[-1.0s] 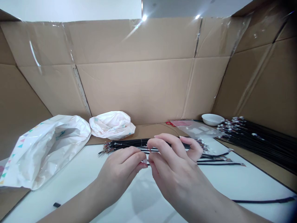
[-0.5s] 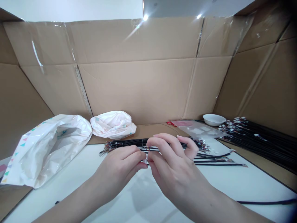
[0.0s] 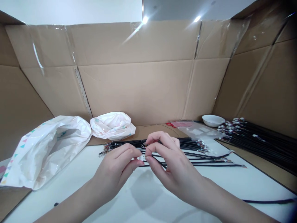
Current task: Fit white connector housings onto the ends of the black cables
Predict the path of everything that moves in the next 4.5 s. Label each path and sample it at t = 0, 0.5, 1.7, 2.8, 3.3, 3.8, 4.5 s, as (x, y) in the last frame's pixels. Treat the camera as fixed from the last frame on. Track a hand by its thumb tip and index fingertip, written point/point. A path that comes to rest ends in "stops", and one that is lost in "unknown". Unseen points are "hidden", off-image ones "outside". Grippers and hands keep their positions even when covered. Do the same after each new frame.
black cable with colored wire ends: (247, 201) (246, 200) (245, 200) (251, 206) (267, 210) (275, 215) (263, 207)
small white connector housing: (142, 159) (142, 160) (141, 160) (141, 164) (135, 151) (136, 153) (136, 155)
left hand: (140, 159)/(140, 162) (142, 161)/(143, 164) (140, 161)/(141, 163) (139, 165)/(140, 167) (132, 151)/(129, 164) (137, 148)/(130, 168) (134, 150)/(131, 164)
right hand: (150, 153)/(148, 160) (150, 154)/(148, 161) (151, 153)/(148, 158) (155, 158)/(147, 164) (144, 160)/(142, 163) (145, 164)/(143, 174) (141, 158)/(146, 176)

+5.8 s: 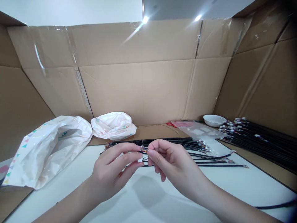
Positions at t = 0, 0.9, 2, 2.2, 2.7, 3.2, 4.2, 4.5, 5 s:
black cable with colored wire ends: (260, 208) (260, 208) (261, 209) (263, 209) (259, 209) (255, 208) (196, 217) stops
small white connector housing: (140, 160) (140, 159) (140, 163) (140, 164) (141, 163) (140, 159) (147, 164) stops
left hand: (138, 158)/(143, 159) (138, 157)/(142, 157) (140, 164)/(144, 163) (140, 164)/(145, 162) (140, 163)/(146, 163) (139, 159)/(143, 159) (151, 165)/(145, 174) (151, 168)/(147, 174) (151, 169)/(148, 171)
right hand: (147, 149)/(148, 159) (147, 145)/(149, 155) (147, 147)/(150, 159) (147, 147)/(151, 158) (146, 147)/(149, 152) (147, 147)/(149, 157) (149, 174)/(158, 177) (150, 175)/(159, 174) (152, 177)/(155, 177)

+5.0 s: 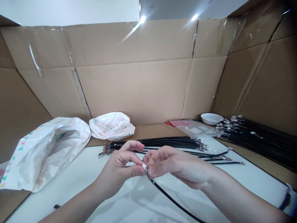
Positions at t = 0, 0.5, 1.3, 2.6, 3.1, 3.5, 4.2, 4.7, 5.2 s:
black cable with colored wire ends: (191, 215) (193, 215) (199, 215) (193, 216) (262, 209) (262, 210) (263, 212) (260, 209) (259, 209)
small white connector housing: (144, 166) (144, 165) (143, 163) (143, 167) (140, 158) (141, 158) (142, 161) (140, 158) (142, 160)
left hand: (149, 169)/(145, 170) (148, 168)/(146, 170) (147, 167)/(145, 167) (145, 168)/(144, 171) (142, 157)/(140, 163) (142, 157)/(145, 163) (141, 161)/(144, 168) (139, 157)/(142, 163) (138, 160)/(142, 166)
right hand: (149, 177)/(152, 177) (150, 176)/(153, 176) (149, 173)/(151, 174) (141, 170)/(151, 173) (145, 159)/(145, 166) (148, 157)/(148, 168) (150, 160)/(148, 170) (148, 157)/(147, 165) (150, 158)/(147, 167)

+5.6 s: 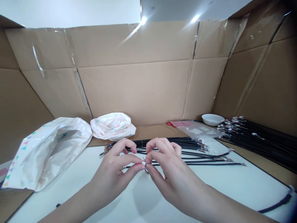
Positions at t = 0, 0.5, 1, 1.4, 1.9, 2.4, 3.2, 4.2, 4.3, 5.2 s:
black cable with colored wire ends: (262, 212) (257, 202) (253, 197) (245, 193) (226, 176) (226, 177) (241, 190) (207, 207) (209, 213) (146, 164)
small white connector housing: (144, 164) (140, 154) (141, 155) (142, 157) (142, 159) (143, 162) (141, 157) (143, 155) (143, 156) (142, 158)
left hand: (139, 160)/(144, 167) (140, 154)/(143, 159) (140, 154)/(143, 158) (138, 155)/(143, 158) (138, 164)/(145, 166) (139, 159)/(142, 163) (139, 157)/(143, 160) (143, 153)/(143, 163) (143, 153)/(143, 161) (144, 153)/(139, 165)
right hand: (151, 161)/(149, 171) (149, 151)/(149, 162) (147, 151)/(150, 160) (150, 147)/(152, 156) (147, 144)/(151, 149) (151, 145)/(150, 144) (146, 151)/(150, 162) (148, 155)/(149, 161) (148, 156)/(150, 160) (156, 155)/(152, 163)

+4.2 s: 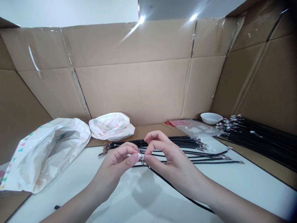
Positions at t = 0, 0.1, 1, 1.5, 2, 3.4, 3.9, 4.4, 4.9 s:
black cable with colored wire ends: (203, 207) (206, 213) (143, 164) (143, 163) (141, 164) (142, 161) (144, 165) (144, 166) (145, 168)
small white connector housing: (140, 155) (140, 156) (139, 158) (140, 159) (139, 160) (140, 157) (140, 160) (142, 161) (141, 163)
left hand: (140, 153)/(140, 163) (140, 154)/(141, 161) (141, 153)/(137, 165) (142, 155)/(140, 165) (143, 157)/(139, 168) (141, 154)/(138, 165) (140, 156)/(138, 168) (142, 158)/(137, 170) (142, 161)/(140, 169)
right hand: (145, 155)/(146, 161) (146, 156)/(147, 160) (153, 155)/(149, 163) (153, 155)/(147, 162) (150, 162)/(144, 169) (148, 154)/(146, 161) (145, 159)/(144, 164) (147, 159)/(146, 166) (148, 158)/(145, 166)

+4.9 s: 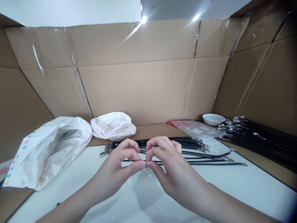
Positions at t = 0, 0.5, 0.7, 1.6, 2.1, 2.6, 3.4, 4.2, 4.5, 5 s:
black cable with colored wire ends: (148, 168) (146, 163) (147, 165) (145, 165) (144, 164) (144, 166) (145, 166) (146, 167) (146, 167) (143, 161)
small white connector housing: (144, 162) (141, 158) (142, 158) (143, 160) (143, 160) (142, 159) (142, 159) (143, 160) (143, 159) (139, 156)
left hand: (146, 161)/(142, 169) (143, 155)/(140, 166) (144, 156)/(142, 167) (145, 158)/(138, 170) (143, 160)/(145, 166) (144, 161)/(146, 169) (144, 158)/(138, 169) (145, 160)/(141, 171) (144, 158)/(140, 170) (141, 153)/(137, 165)
right hand: (151, 158)/(148, 166) (149, 155)/(149, 162) (150, 157)/(149, 164) (152, 157)/(148, 165) (154, 158)/(149, 166) (156, 160)/(150, 171) (149, 156)/(147, 164) (149, 158)/(148, 166) (150, 158)/(149, 166) (149, 158)/(147, 162)

